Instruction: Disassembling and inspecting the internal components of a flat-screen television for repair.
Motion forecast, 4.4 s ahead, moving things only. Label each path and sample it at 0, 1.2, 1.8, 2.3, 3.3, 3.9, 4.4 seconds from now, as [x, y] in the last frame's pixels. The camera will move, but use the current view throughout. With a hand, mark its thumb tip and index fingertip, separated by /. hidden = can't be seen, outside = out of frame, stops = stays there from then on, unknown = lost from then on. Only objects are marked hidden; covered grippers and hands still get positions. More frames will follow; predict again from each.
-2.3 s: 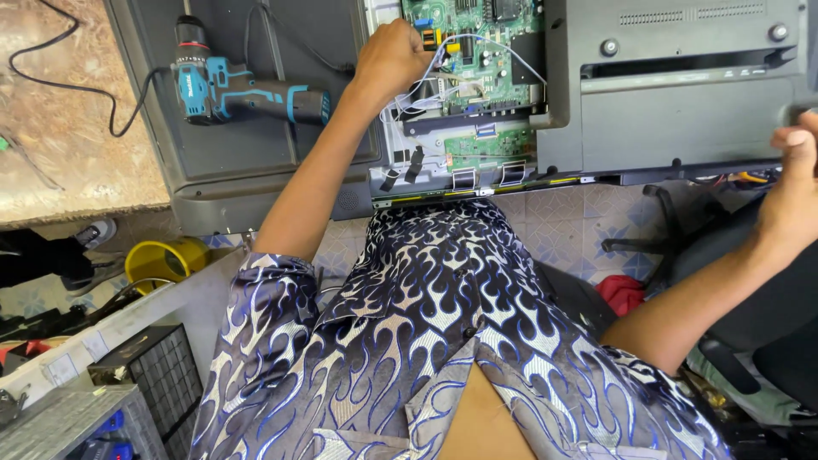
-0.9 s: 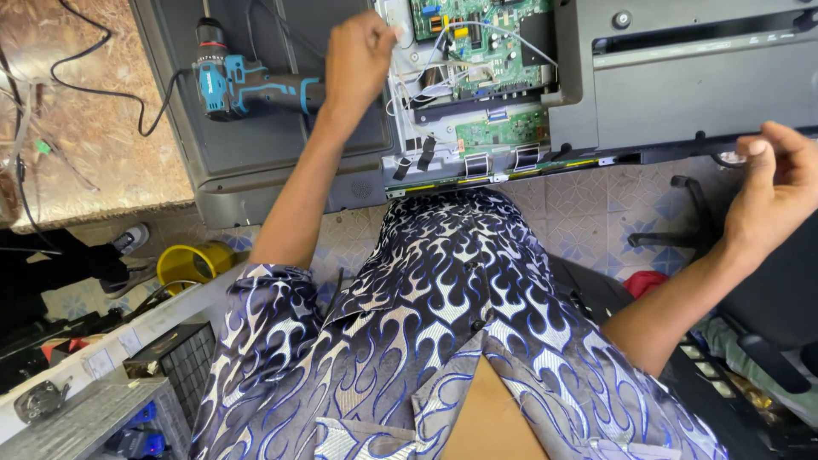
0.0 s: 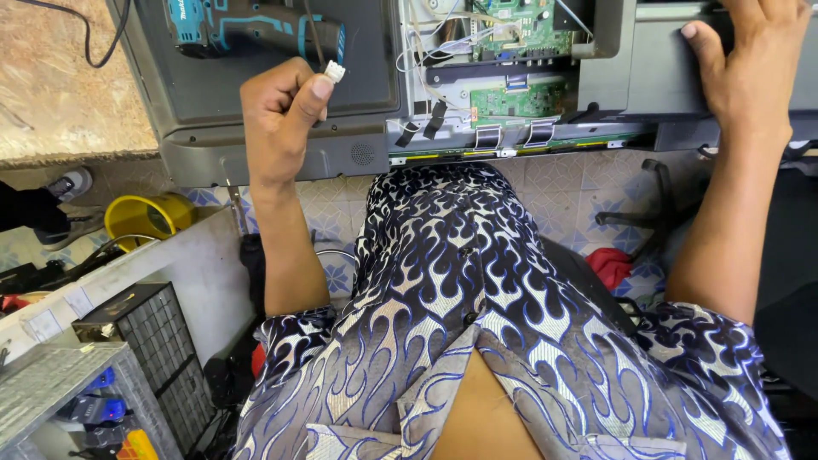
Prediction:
dark grey plastic TV back cover: [697, 57] outside outside outside outside outside [567, 8]
black power cord with white connector: [313, 32] [397, 65] [387, 50] [387, 50] [393, 71] [422, 89] [399, 97]
left hand: [324, 81]/[312, 113] [475, 81]/[455, 82] outside/[169, 21] [200, 3]/[179, 12] [468, 113]/[436, 108] [497, 127]/[466, 127] [472, 146]/[435, 141]
right hand: [699, 52]/[722, 23] [493, 105]/[530, 55] [491, 110]/[530, 62] [490, 114]/[529, 66] [495, 108]/[533, 59] stops

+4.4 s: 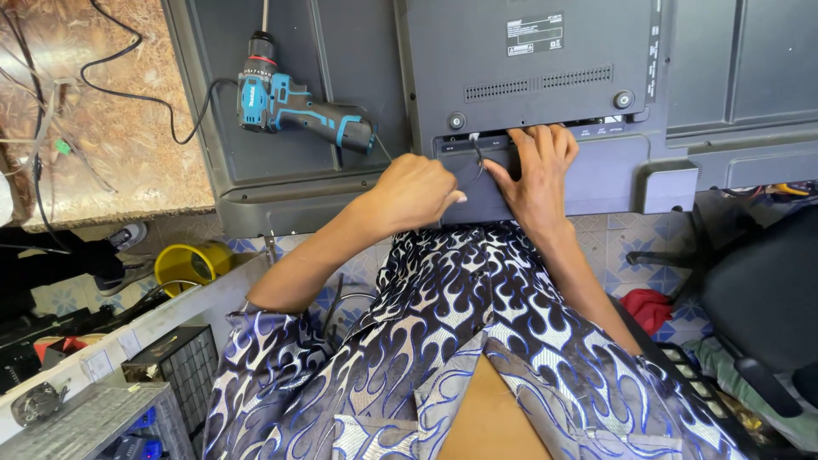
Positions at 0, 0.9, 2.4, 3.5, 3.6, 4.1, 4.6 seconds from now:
dark grey plastic TV back cover: [537, 87] [523, 79] [512, 86] [517, 92] [519, 93] [528, 88] [541, 94]
black power cord with white connector: [396, 164] [368, 116] [368, 116] [368, 116] [368, 116] [368, 116] [393, 174]
blue and black cordless drill: [290, 105] [290, 105] [188, 7] outside outside outside outside
left hand: [462, 200]/[431, 197] [293, 129]/[308, 152] outside/[195, 25] outside outside [369, 95]/[369, 65] [396, 188]/[356, 184]
right hand: [484, 166]/[510, 128] [476, 169]/[501, 135] [468, 180]/[491, 146] [475, 174]/[500, 140] [475, 175]/[500, 142] [476, 179]/[503, 146] [483, 181]/[510, 146]

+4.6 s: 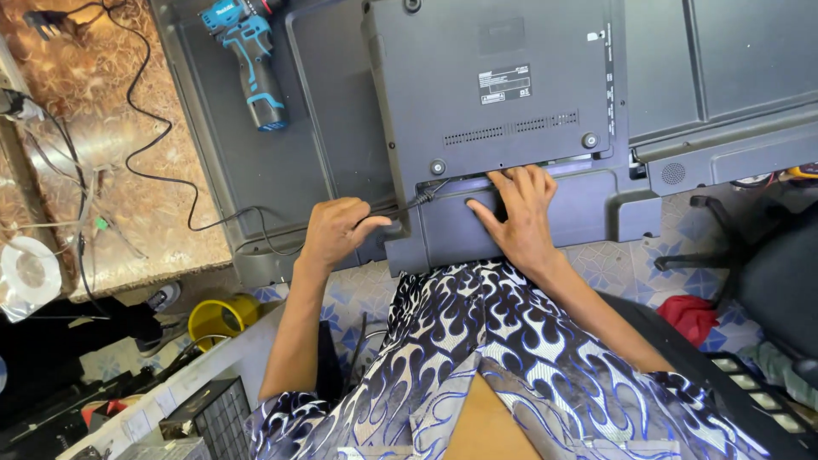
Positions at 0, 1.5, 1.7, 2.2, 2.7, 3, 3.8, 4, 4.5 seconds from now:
dark grey plastic TV back cover: [509, 121] [470, 117] [471, 114] [493, 108] [596, 176] [610, 229] [588, 317] [572, 336] [564, 302]
black power cord with white connector: [377, 213] [356, 233] [353, 251] [347, 288] [302, 256] [391, 240] [408, 240] [410, 193] [414, 180]
left hand: [391, 225]/[355, 226] [393, 133]/[404, 134] [411, 120]/[425, 120] [412, 143]/[439, 132] [414, 228]/[423, 224] [402, 238]/[401, 266] [417, 254]/[417, 277] [443, 204]/[431, 221] [440, 182]/[432, 192]
right hand: [471, 207]/[489, 172] [464, 223]/[472, 196] [463, 223]/[472, 198] [487, 228]/[484, 211] [524, 262]/[513, 244] [548, 254]/[552, 233] [741, 229]/[676, 230] [761, 283]/[670, 268] [576, 284]/[562, 283]

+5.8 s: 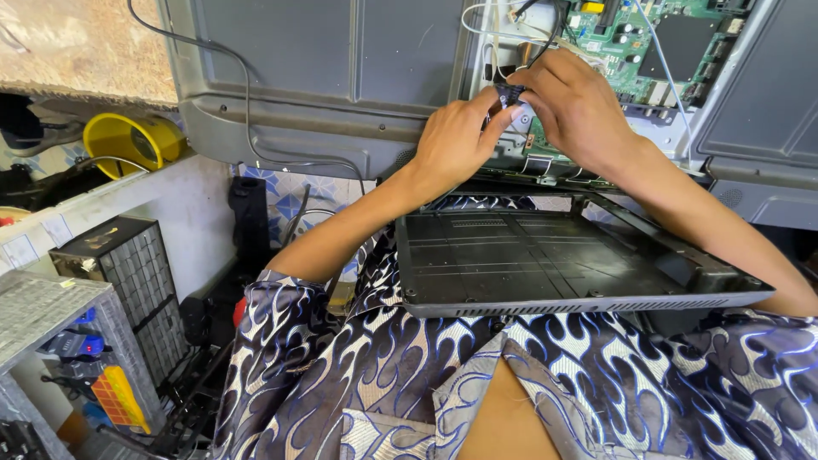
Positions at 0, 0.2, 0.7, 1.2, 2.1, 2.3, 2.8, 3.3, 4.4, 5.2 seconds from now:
left hand: [515, 112]/[501, 110] [511, 107]/[500, 102] [509, 107]/[504, 105] [510, 106]/[502, 110] [507, 109]/[503, 123] [509, 116]/[500, 125] [512, 116]/[498, 128] [513, 115]/[499, 128] [518, 110]/[503, 117] [519, 112]/[504, 118]
right hand: [522, 98]/[514, 78] [524, 98]/[515, 80] [522, 100]/[511, 80] [524, 99]/[514, 80] [527, 98]/[524, 81] [524, 99]/[529, 87] [523, 91]/[528, 82] [526, 88]/[522, 80] [522, 91]/[514, 89] [523, 94]/[520, 90]

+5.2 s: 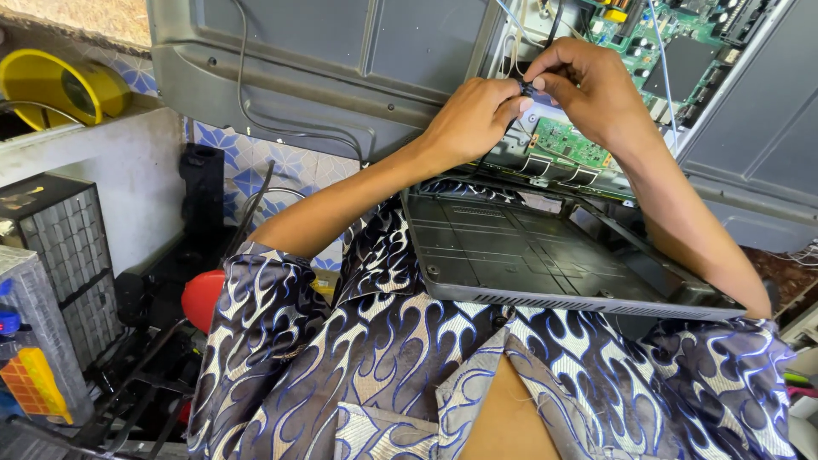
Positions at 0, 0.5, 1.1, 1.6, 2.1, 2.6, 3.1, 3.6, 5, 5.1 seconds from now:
black power cord with white connector: [527, 88] [525, 90] [512, 110] [528, 93] [526, 97] [525, 98] [514, 101] [511, 99] [517, 98] [519, 99]
left hand: [530, 102]/[512, 107] [528, 102]/[514, 106] [525, 85]/[508, 96] [537, 47]/[514, 58] [536, 13]/[522, 15] [575, 39]/[567, 13] [561, 25]/[554, 22] [536, 24]/[558, 12] [578, 36]/[568, 26] [578, 37]/[568, 28]
right hand: [536, 84]/[534, 79] [533, 81]/[532, 78] [535, 77]/[534, 71] [536, 96]/[541, 75] [593, 88]/[594, 67] [628, 58]/[632, 49] [637, 55]/[640, 39] [637, 60]/[639, 36] [631, 61]/[642, 36] [630, 60]/[642, 37]

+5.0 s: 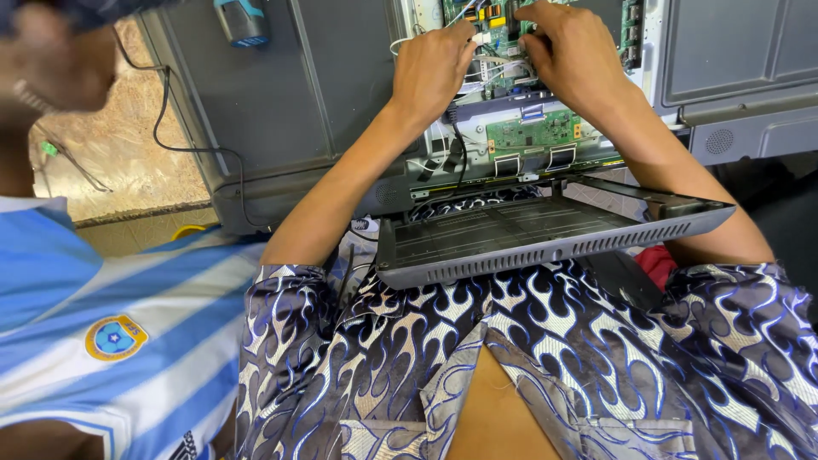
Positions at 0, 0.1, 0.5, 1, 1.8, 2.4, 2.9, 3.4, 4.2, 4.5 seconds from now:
black power cord with white connector: [452, 115] [453, 115] [453, 118] [453, 120] [459, 138] [452, 123] [452, 123] [453, 121] [455, 117] [452, 112]
left hand: [478, 44]/[467, 41] [478, 45]/[467, 43] [477, 49]/[469, 40] [479, 52]/[468, 45] [470, 64]/[472, 56] [409, 42]/[402, 41] [434, 39]/[420, 30] [433, 50]/[439, 57] [439, 52]/[421, 50] [436, 52]/[421, 45]
right hand: [528, 41]/[524, 18] [528, 40]/[526, 19] [530, 44]/[528, 21] [528, 45]/[528, 21] [525, 53]/[527, 20] [530, 49]/[538, 36] [530, 51]/[524, 15] [527, 29]/[527, 7] [516, 33]/[495, 12] [517, 43]/[506, 26]

